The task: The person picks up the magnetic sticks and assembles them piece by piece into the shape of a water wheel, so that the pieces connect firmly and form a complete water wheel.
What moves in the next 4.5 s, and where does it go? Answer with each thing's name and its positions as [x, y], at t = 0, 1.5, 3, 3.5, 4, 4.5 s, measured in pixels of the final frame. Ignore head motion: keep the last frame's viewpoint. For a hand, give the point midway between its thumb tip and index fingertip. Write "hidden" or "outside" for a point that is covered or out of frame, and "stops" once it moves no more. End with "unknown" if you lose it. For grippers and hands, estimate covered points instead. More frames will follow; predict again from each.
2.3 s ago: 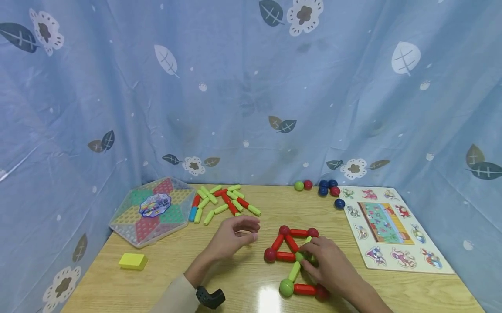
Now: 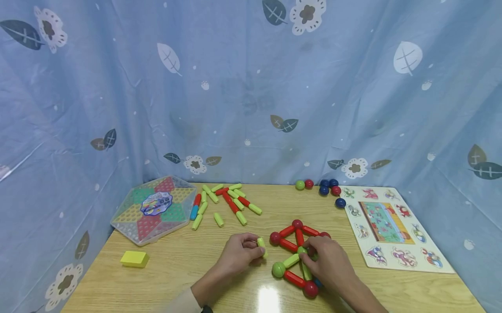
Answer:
magnetic stick-and-ball wheel assembly: [302, 256] [303, 255] [297, 257] [288, 250] [273, 263] [263, 263]
green magnetic stick: [262, 247] [279, 256] [273, 250] [265, 236] [250, 248] [241, 249]
left hand: [264, 247] [281, 248] [275, 243] [266, 232] [253, 244] [244, 241]
right hand: [303, 256] [304, 255] [299, 257] [309, 241] [304, 245] [277, 211]

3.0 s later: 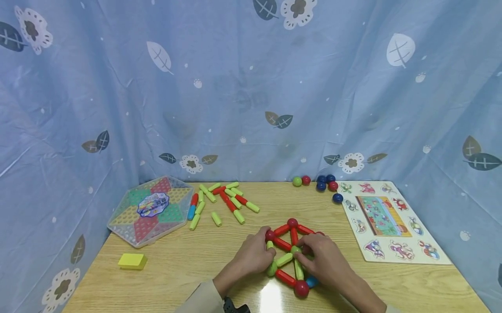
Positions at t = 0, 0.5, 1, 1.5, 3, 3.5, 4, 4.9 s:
magnetic stick-and-ball wheel assembly: [295, 254] [286, 247] [271, 261] [262, 261] [258, 257] [261, 245] [261, 246] [266, 252]
green magnetic stick: [271, 248] [263, 234] [247, 247] [239, 247] [235, 247] [236, 245] [236, 245] [239, 255]
green magnetic stick: [253, 207] [253, 207] [253, 207] [253, 207] [282, 205] [276, 209] [259, 237] [259, 246]
left hand: [272, 240] [264, 230] [251, 243] [241, 240] [247, 234] [244, 229] [245, 230] [247, 235]
right hand: [297, 254] [307, 237] [302, 242] [274, 209] [284, 204] [277, 210] [262, 239] [337, 195]

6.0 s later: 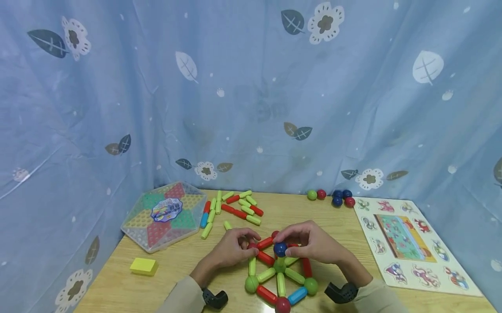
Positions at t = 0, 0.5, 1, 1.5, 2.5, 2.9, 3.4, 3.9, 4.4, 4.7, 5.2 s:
magnetic stick-and-ball wheel assembly: [280, 266] [278, 266] [273, 266] [274, 267] [275, 262] [276, 263] [275, 263] [276, 262] [276, 263] [270, 270] [271, 276]
green magnetic stick: [252, 267] [250, 270] [245, 272] [245, 272] [248, 267] [249, 269] [249, 268] [249, 268] [249, 270] [245, 286] [249, 299]
green magnetic stick: [280, 259] [280, 259] [280, 259] [280, 259] [280, 259] [280, 259] [280, 259] [280, 259] [280, 259] [270, 265] [270, 272]
dark blue magnetic ball: [280, 249] [275, 248] [275, 248] [275, 248] [275, 248] [275, 248] [275, 248] [275, 248] [275, 248] [269, 255] [270, 261]
red magnetic stick: [257, 210] [257, 210] [255, 209] [271, 207] [310, 270] [309, 271] [309, 271] [309, 271] [310, 271] [305, 268] [306, 269]
red magnetic ball: [350, 202] [350, 202] [350, 202] [350, 202] [350, 202] [350, 202] [348, 202] [330, 225] [313, 262] [309, 259] [310, 259]
left hand: [261, 248] [258, 250] [253, 251] [255, 251] [254, 249] [255, 249] [255, 249] [255, 249] [255, 251] [248, 264] [232, 237]
right hand: [283, 247] [278, 218] [254, 212] [272, 210] [317, 262] [360, 208] [350, 200] [335, 223] [318, 259] [313, 247] [305, 241]

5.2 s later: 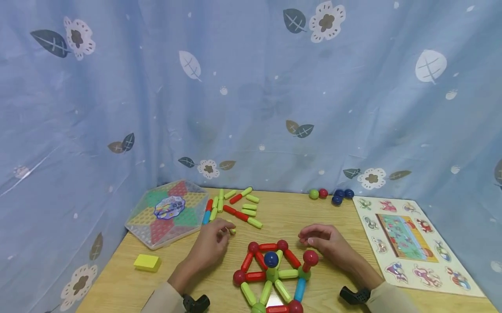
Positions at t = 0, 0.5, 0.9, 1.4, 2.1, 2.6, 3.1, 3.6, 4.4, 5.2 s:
magnetic stick-and-ball wheel assembly: [272, 274] [272, 274] [273, 274] [276, 278] [276, 275] [272, 275] [290, 275] stops
green magnetic stick: [248, 294] [248, 294] [248, 294] [248, 294] [248, 294] [251, 301] [284, 308] stops
green magnetic stick: [271, 270] [271, 270] hidden hidden hidden [271, 270] [291, 270] [291, 275] stops
dark blue magnetic ball: [271, 259] [271, 259] [272, 259] [274, 259] [272, 257] [270, 258] [291, 261] stops
red magnetic ball: [311, 257] [311, 257] [310, 258] [309, 257] [306, 257] [306, 259] [314, 240] stops
green magnetic stick: [231, 230] [238, 227] [287, 245] [289, 257] [288, 257] [288, 258] [302, 250] stops
green magnetic stick: [209, 228] [209, 228] [209, 228] [209, 228] [209, 228] [209, 228] [209, 228] [209, 228] [208, 235] [279, 234]
left hand: [234, 234] [245, 229] [293, 247] [298, 261] [294, 261] [272, 278] [272, 269] [210, 229] [209, 236] [282, 238]
right hand: [307, 239] [317, 255] [313, 262] [309, 263] [307, 263] [303, 270] [311, 254] stops

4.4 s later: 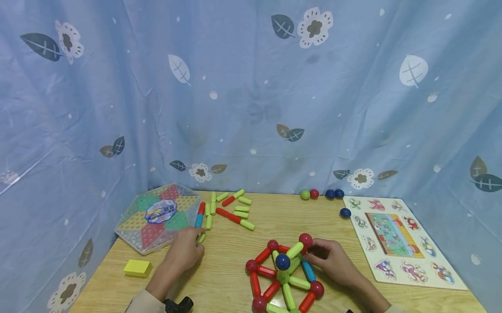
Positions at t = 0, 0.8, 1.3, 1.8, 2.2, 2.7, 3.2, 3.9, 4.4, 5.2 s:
magnetic stick-and-ball wheel assembly: [283, 276] [283, 276] [283, 277] [284, 281] [284, 281] [284, 281] [284, 281] [273, 280] [249, 274] [249, 274]
green magnetic stick: [277, 309] [277, 309] [277, 309] hidden hidden hidden hidden hidden [251, 307] [251, 307]
green magnetic stick: [283, 271] [283, 271] [283, 271] [283, 271] [283, 271] [283, 271] [283, 271] [272, 277] [247, 271] [248, 271]
dark blue magnetic ball: [283, 262] [283, 262] [283, 262] [283, 262] [283, 262] [283, 262] [283, 262] [272, 267] [245, 261] [246, 261]
red magnetic ball: [306, 241] [306, 241] [306, 241] [306, 241] [306, 241] [306, 241] [306, 241] [288, 238] [262, 232] [262, 232]
green magnetic stick: [295, 250] [295, 250] [295, 250] [295, 250] [295, 250] [295, 250] [295, 250] [281, 251] [254, 245] [255, 246]
green magnetic stick: [201, 238] [271, 235] [273, 237] [269, 240] [269, 240] [271, 240] [272, 243] [257, 244] [232, 240] [232, 242]
dark blue magnetic ball: [345, 213] [345, 213] [345, 213] [345, 213] [338, 211] [288, 213] [269, 234] [256, 234] [231, 230] [231, 231]
left hand: [202, 239] [275, 238] [278, 243] [274, 249] [274, 249] [275, 249] [275, 252] [261, 253] [236, 250] [237, 247]
right hand: [304, 255] [304, 254] [307, 252] [353, 210] [345, 212] [299, 213] [276, 230] [282, 220] [260, 216] [246, 215]

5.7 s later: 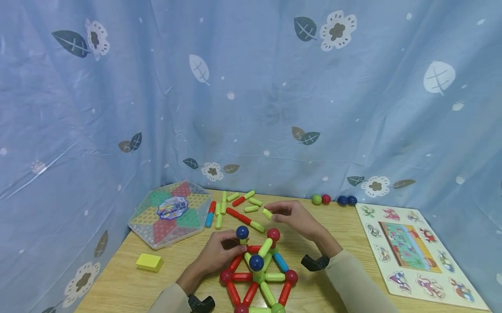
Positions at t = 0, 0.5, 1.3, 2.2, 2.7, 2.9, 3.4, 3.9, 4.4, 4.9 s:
magnetic stick-and-ball wheel assembly: [259, 276] [258, 277] [259, 277] [273, 280] stops
green magnetic stick: [257, 273] [257, 273] [257, 273] [273, 277] stops
dark blue magnetic ball: [256, 263] [256, 263] [256, 263] [273, 267] stops
red magnetic ball: [273, 235] [273, 235] [274, 240] [298, 247] stops
green magnetic stick: [265, 248] [265, 248] [265, 248] [285, 256] stops
green magnetic stick: [243, 242] [243, 241] [243, 240] [266, 242] [266, 242] [266, 242] [266, 242] hidden hidden hidden
dark blue magnetic ball: [242, 232] [242, 232] [242, 232] [267, 231] stops
green magnetic stick: [267, 213] [257, 225] [255, 232] [282, 238] stops
green magnetic stick: [219, 221] [219, 221] [219, 221] [219, 221] [220, 219] [220, 220] [231, 228] [266, 248] [270, 246] [271, 247]
left hand: [248, 247] [247, 247] [248, 247] [254, 233] [224, 219] [226, 221] [236, 232] [268, 246] [272, 244] [275, 250]
right hand: [270, 214] [260, 225] [258, 230] [293, 246] [293, 245] [293, 245] [293, 244] [293, 245] [293, 245] [293, 249]

